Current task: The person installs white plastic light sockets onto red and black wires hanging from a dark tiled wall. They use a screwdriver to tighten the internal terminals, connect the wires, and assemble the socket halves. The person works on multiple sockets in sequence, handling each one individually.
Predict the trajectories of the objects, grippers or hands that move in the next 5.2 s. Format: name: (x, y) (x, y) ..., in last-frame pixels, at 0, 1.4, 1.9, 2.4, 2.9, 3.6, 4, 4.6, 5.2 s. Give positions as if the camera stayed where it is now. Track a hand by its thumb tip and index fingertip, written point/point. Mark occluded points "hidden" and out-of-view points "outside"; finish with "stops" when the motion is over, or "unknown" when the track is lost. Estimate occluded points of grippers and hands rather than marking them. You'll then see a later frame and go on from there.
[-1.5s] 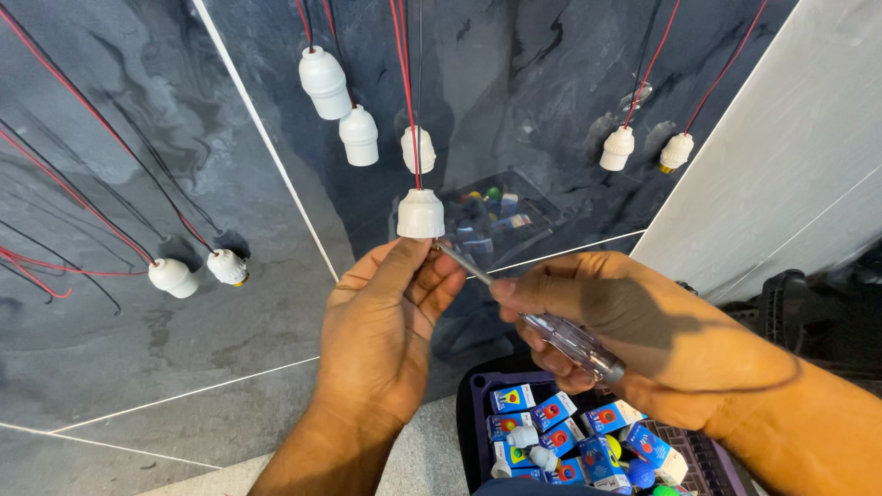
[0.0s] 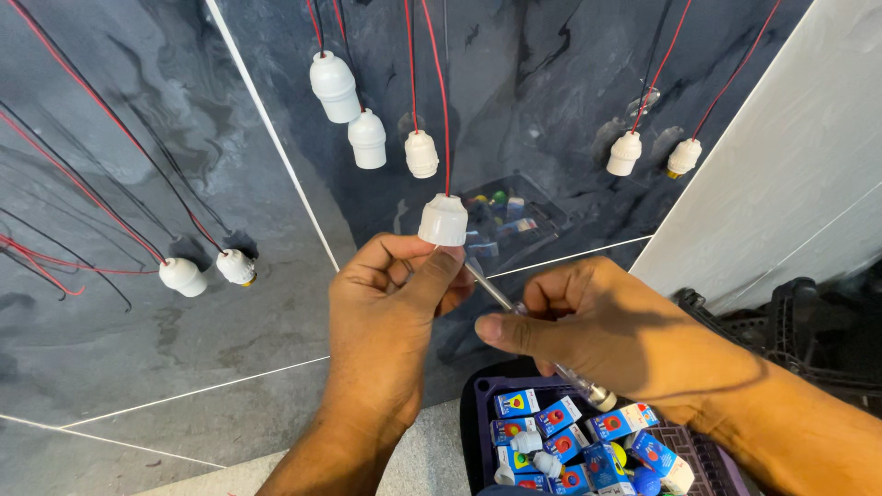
clear-handled tester screwdriver: (537, 331) (531, 323) (515, 308) (528, 316) (519, 316) (505, 328) (509, 327) stops
white plastic light socket: (444, 222) (414, 223) (405, 215) (394, 219) (389, 220) (396, 222) (397, 220) (401, 219) (388, 213)
round socket insert with brass terminals: hidden hidden (410, 255) (398, 258) (385, 262) (395, 267) (399, 264) (405, 264) (391, 257)
red and black wire pair: (442, 96) (412, 103) (412, 101) (396, 113) (412, 125) (416, 127) (414, 122) (411, 106) (382, 118)
left hand: (448, 250)/(448, 253) (416, 248)/(417, 254) (395, 227)/(399, 253) (380, 235)/(393, 243) (375, 222)/(387, 230) (389, 217)/(378, 254) (388, 220)/(378, 264) (394, 226)/(397, 243) (378, 241)/(389, 237)
right hand: (480, 326)/(539, 360) (504, 328)/(517, 353) (487, 307)/(502, 344) (517, 319)/(509, 340) (501, 312)/(496, 350) (485, 329)/(492, 365) (497, 306)/(502, 364) (474, 317)/(517, 359) (483, 312)/(500, 353)

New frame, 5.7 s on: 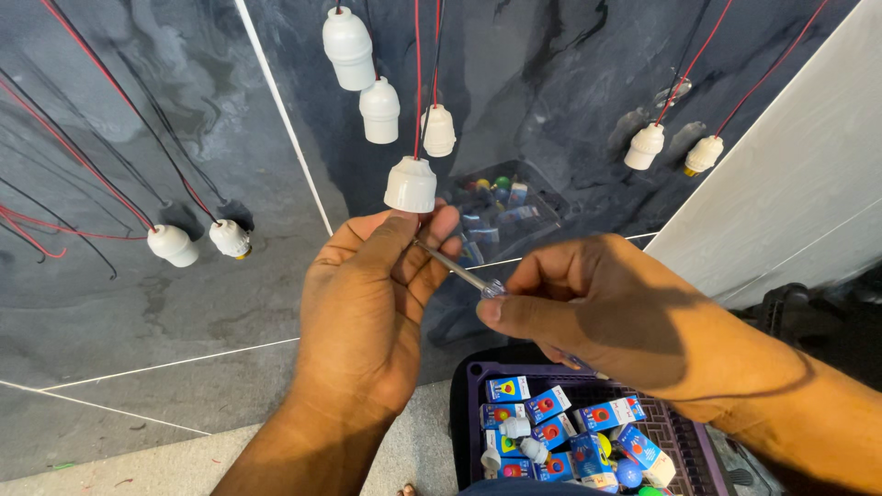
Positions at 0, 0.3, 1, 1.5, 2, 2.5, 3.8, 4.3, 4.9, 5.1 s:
clear-handled tester screwdriver: (511, 304) (514, 299) (506, 137) (517, 88) (510, 115) (499, 202) (559, 317) (518, 282) (497, 272) (506, 253)
white plastic light socket: (411, 186) (416, 187) (449, 226) (443, 228) (449, 213) (457, 239) (522, 295) (418, 260) (406, 252) (404, 264)
round socket insert with brass terminals: (415, 238) (422, 239) (456, 265) (453, 267) (459, 254) (469, 282) (552, 346) (428, 302) (436, 283) (438, 258)
red and black wire pair: (419, 80) (418, 80) (451, 94) (481, 85) (462, 91) (447, 96) (412, 71) stops
left hand: (402, 205)/(417, 208) (407, 209)/(419, 209) (432, 245)/(452, 247) (431, 254)/(448, 252) (440, 241)/(452, 244) (454, 266)/(464, 273) (527, 318)/(533, 280) (387, 257)/(436, 276) (379, 250)/(423, 254) (402, 274)/(402, 264)
right hand: (478, 309)/(517, 340) (486, 329)/(536, 330) (469, 166)/(474, 199) (459, 113)/(482, 149) (450, 142)/(457, 181) (457, 219)/(454, 234) (532, 262)/(501, 316) (467, 310)/(453, 302) (451, 285)/(448, 311) (458, 258)/(472, 289)

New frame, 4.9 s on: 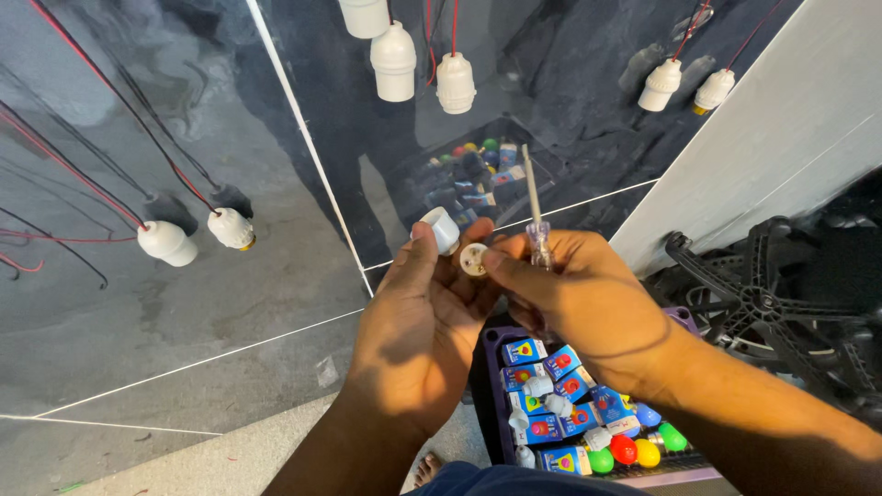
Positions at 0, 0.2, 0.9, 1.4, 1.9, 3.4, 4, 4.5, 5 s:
clear-handled tester screwdriver: (539, 240) (554, 217) (563, 219) (616, 214) (624, 204) (624, 220) (640, 208) (623, 217) (610, 225)
white plastic light socket: (438, 230) (435, 244) (435, 278) (473, 277) (508, 246) (540, 249) (557, 252) (560, 235) (557, 245)
round socket insert with brass terminals: (474, 259) (480, 232) (500, 262) (540, 251) (545, 246) hidden hidden hidden hidden
left hand: (413, 232)/(453, 230) (437, 254)/(430, 244) (486, 260)/(492, 265) (553, 258)/(517, 229) (462, 227)/(498, 225) (562, 251)/(543, 229) (573, 260)/(546, 234) (562, 249)/(546, 228) (572, 271)/(559, 226)
right hand: (492, 259)/(490, 286) (502, 229)/(520, 260) (511, 254)/(517, 276) (560, 250)/(568, 272) (562, 242)/(562, 260) (585, 246)/(558, 230) (611, 206)/(591, 223) (592, 248)/(565, 221) (589, 245)/(567, 251)

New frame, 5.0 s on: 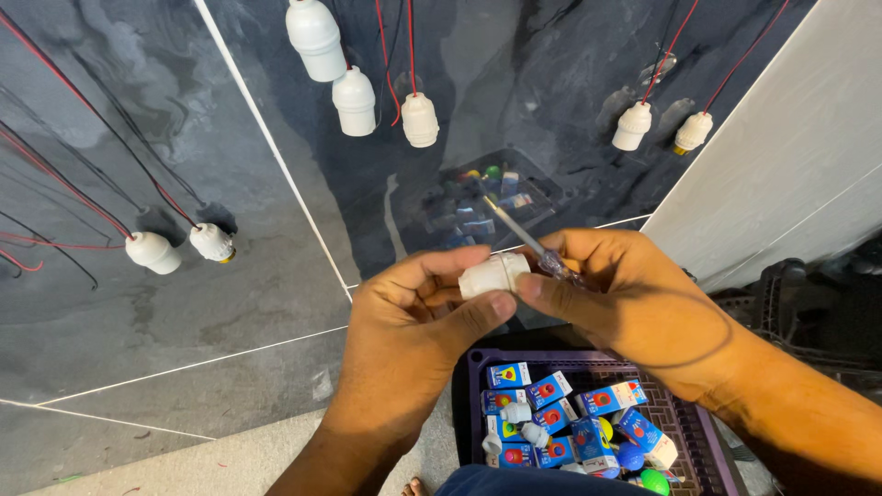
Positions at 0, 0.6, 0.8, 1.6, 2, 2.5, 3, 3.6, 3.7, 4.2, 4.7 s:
clear-handled tester screwdriver: (547, 259) (545, 269) (519, 273) (482, 262) (485, 255) (470, 268) (472, 292) (581, 350) (619, 355) (645, 409) (662, 445)
white plastic light socket: (493, 276) (496, 294) (510, 322) (464, 304) (431, 283) (439, 291) (448, 326) (552, 372) (587, 361) (631, 457) (621, 450)
left hand: (500, 302)/(496, 258) (503, 314)/(498, 279) (520, 346)/(518, 311) (467, 324)/(470, 288) (426, 301)/(428, 269) (431, 317)/(435, 275) (455, 359)/(450, 309) (543, 405)/(533, 366) (548, 409)/(539, 375) outside/(535, 482) (533, 465)/(523, 423)
right hand: (523, 277)/(509, 282) (530, 278)/(542, 317) (531, 271)/(552, 350) (484, 262)/(509, 337) (468, 260)/(459, 298) (479, 253)/(461, 330) (467, 292)/(465, 343) (570, 356)/(581, 387) (604, 356)/(607, 374) (631, 454)/(634, 460) (644, 454)/(643, 443)

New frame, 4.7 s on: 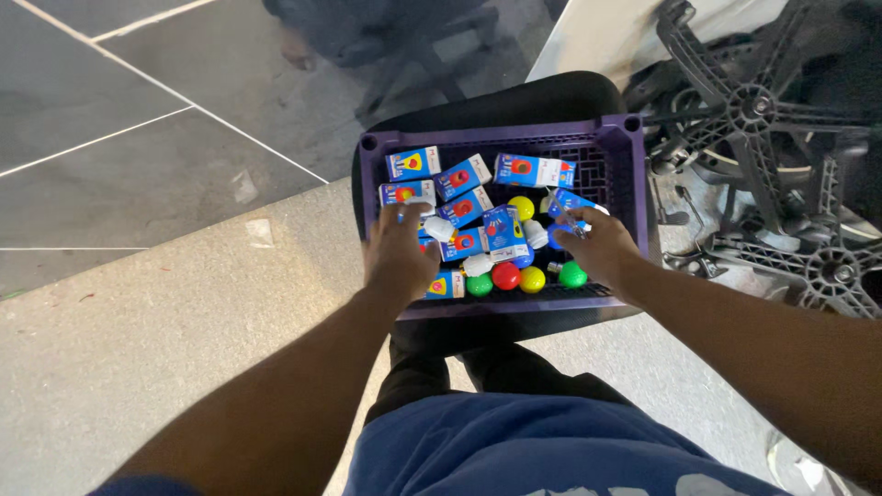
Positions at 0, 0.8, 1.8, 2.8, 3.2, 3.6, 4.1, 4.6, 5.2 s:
clear-handled tester screwdriver: (579, 227) (538, 206) (365, 55) outside (6, 170) (95, 41) outside outside outside
white light socket body with brass terminals: (412, 207) (436, 132) (291, 78) outside outside (13, 113) outside outside outside
left hand: (432, 250)/(425, 209) (433, 171)/(415, 126) outside/(305, 124) outside outside outside outside outside outside
right hand: (556, 237)/(560, 227) (512, 204)/(521, 221) (240, 72)/(304, 129) outside outside outside/(42, 81) outside outside outside

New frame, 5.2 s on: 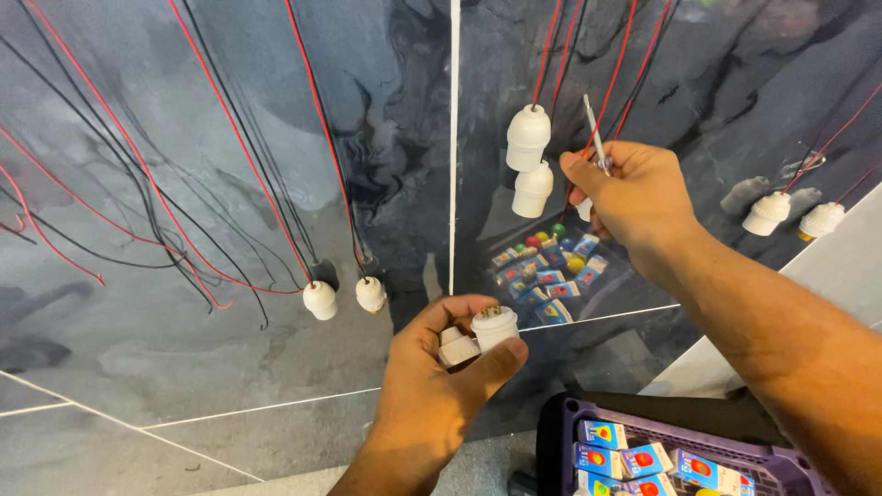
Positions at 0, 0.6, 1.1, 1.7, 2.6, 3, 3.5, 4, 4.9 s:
clear-handled tester screwdriver: (604, 163) (702, 239) (778, 220) (766, 208) (798, 220) (773, 226) (754, 237) (730, 255) (720, 251)
white light socket body with brass terminals: (496, 331) (542, 278) (631, 287) (626, 297) (620, 307) (616, 308) (627, 315) stops
white plastic socket cap: (458, 347) (504, 306) (574, 316) (556, 326) (555, 338) (550, 338) (561, 343) (566, 339) (555, 329)
red and black wire pair: (611, 94) (706, 152) (774, 157) (769, 152) (809, 163) (781, 170) (777, 173) (776, 181) (735, 172)
left hand: (518, 346)/(501, 316) (560, 306)/(552, 254) (658, 316)/(616, 226) (645, 339)/(631, 258) (638, 342)/(626, 270) (631, 344)/(621, 277) (637, 354)/(632, 284) (640, 348)/(634, 287) (623, 321)/(600, 266)
right hand: (567, 156)/(573, 182) (662, 237)/(635, 244) (730, 202)/(703, 207) (715, 184)/(678, 211) (705, 215)/(705, 218) (696, 225)/(688, 240) (689, 238)/(679, 240) (671, 260)/(645, 240) (689, 219)/(654, 254)

